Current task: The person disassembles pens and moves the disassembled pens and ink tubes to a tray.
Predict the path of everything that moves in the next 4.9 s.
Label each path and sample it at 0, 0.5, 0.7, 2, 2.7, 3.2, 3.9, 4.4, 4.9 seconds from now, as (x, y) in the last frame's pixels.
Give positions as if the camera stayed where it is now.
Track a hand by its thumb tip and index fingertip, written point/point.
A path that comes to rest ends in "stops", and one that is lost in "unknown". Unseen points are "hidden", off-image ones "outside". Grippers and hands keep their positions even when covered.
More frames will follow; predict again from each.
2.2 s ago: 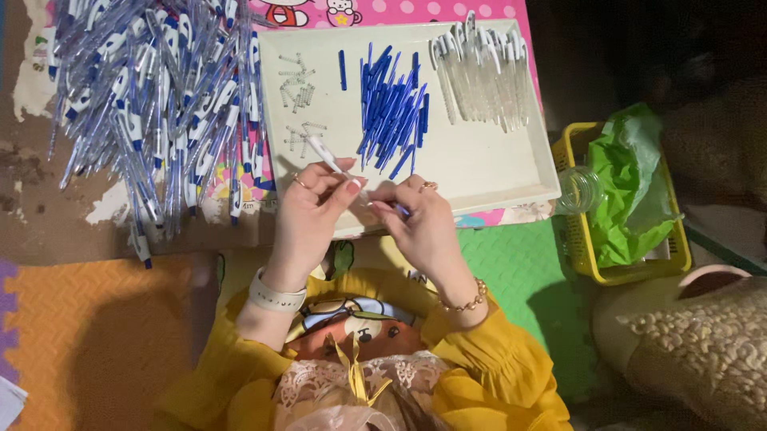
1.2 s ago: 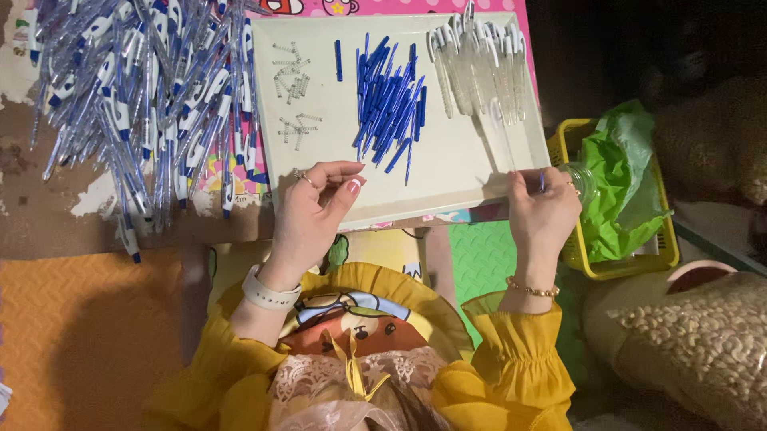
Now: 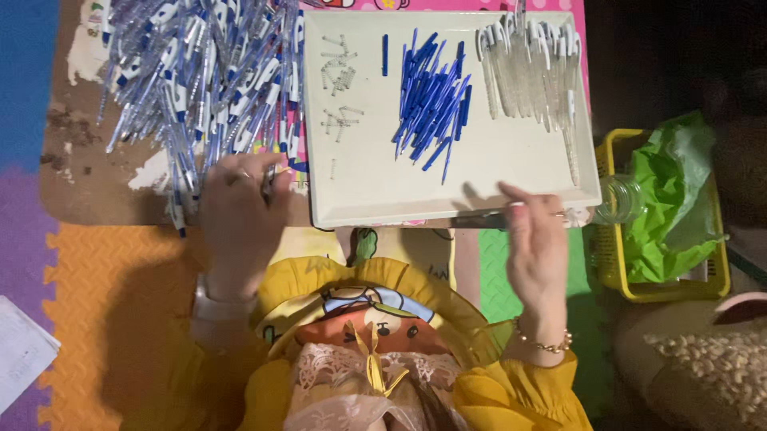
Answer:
clear pen with white clip: (270, 175) (277, 190) (327, 220) (373, 210) (380, 213) (337, 201) (362, 150) (311, 149) (328, 141)
blue ink tube: hidden hidden hidden hidden (453, 193) (469, 146) (420, 164) (407, 175) (423, 182)
small metal spring: hidden hidden hidden hidden hidden hidden hidden (367, 166) (382, 181)
left hand: (290, 169)/(277, 157) (260, 211)/(259, 173) (314, 225)/(302, 196) (373, 222)/(366, 200) (368, 220)/(379, 205) (326, 209)/(340, 200) (366, 124)/(352, 145) (301, 168)/(307, 147) (329, 154)/(319, 142)
right hand: (520, 205)/(500, 188) (384, 235)/(370, 219) (362, 252)/(348, 245) (386, 213)/(385, 206) (421, 185)/(416, 186) (444, 134)/(450, 131) (404, 162)/(391, 151) (418, 181)/(415, 172) (443, 186)/(436, 176)

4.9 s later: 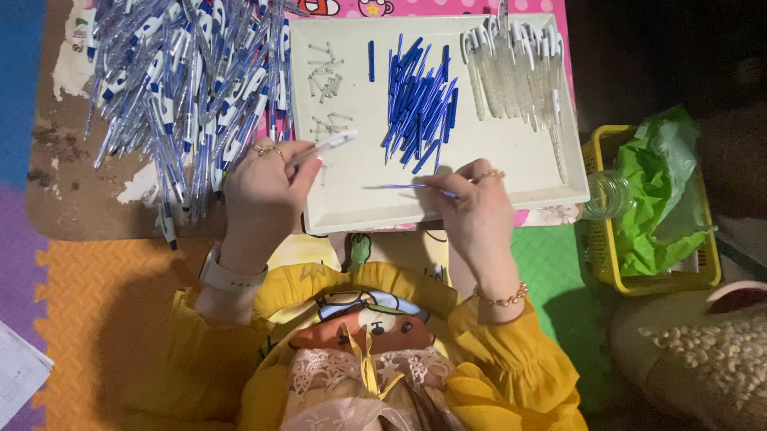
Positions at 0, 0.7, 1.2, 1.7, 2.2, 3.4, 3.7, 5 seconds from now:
clear pen with white clip: (315, 150) (364, 173) (551, 130) stops
blue ink tube: (411, 187) (423, 227) (577, 166) (478, 172) (427, 161) stops
left hand: (318, 163)/(308, 151) (388, 201)/(403, 183) (343, 222)/(343, 193) (301, 227)/(298, 208) (249, 168)/(226, 168) (332, 225)/(338, 202) (337, 227)/(342, 203) (349, 225)/(350, 200)
right hand: (432, 191)/(425, 181) (380, 220)/(387, 203) (556, 156)/(566, 152) (469, 165)/(466, 157) (428, 171)/(433, 167) (363, 207)/(360, 195) (368, 206)/(365, 196) (373, 205)/(370, 196)

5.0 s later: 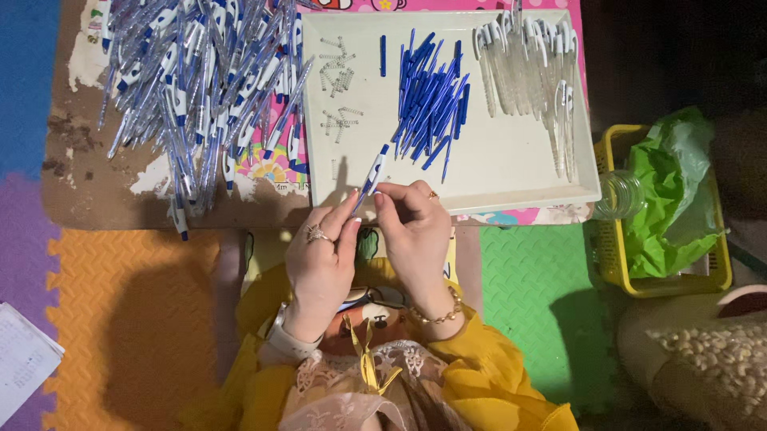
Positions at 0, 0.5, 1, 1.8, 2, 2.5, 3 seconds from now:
clear pen with white clip: (366, 189) (368, 197) (368, 217) (369, 173) (361, 162) (327, 149) (330, 146)
blue ink tube: hidden hidden (473, 152) (417, 180) (412, 178) (402, 176) (383, 198)
left hand: (355, 217)/(357, 192) (351, 220)/(356, 198) (337, 230)/(360, 220) (364, 167)/(372, 163) (346, 145)/(356, 147) (306, 172)/(312, 165) (322, 161)/(315, 155)
right hand: (379, 196)/(377, 188) (413, 183)/(398, 174) (497, 141)/(470, 136) (427, 147)/(386, 153) (399, 173)/(385, 164) (423, 183)/(415, 173) (396, 203)/(386, 191)

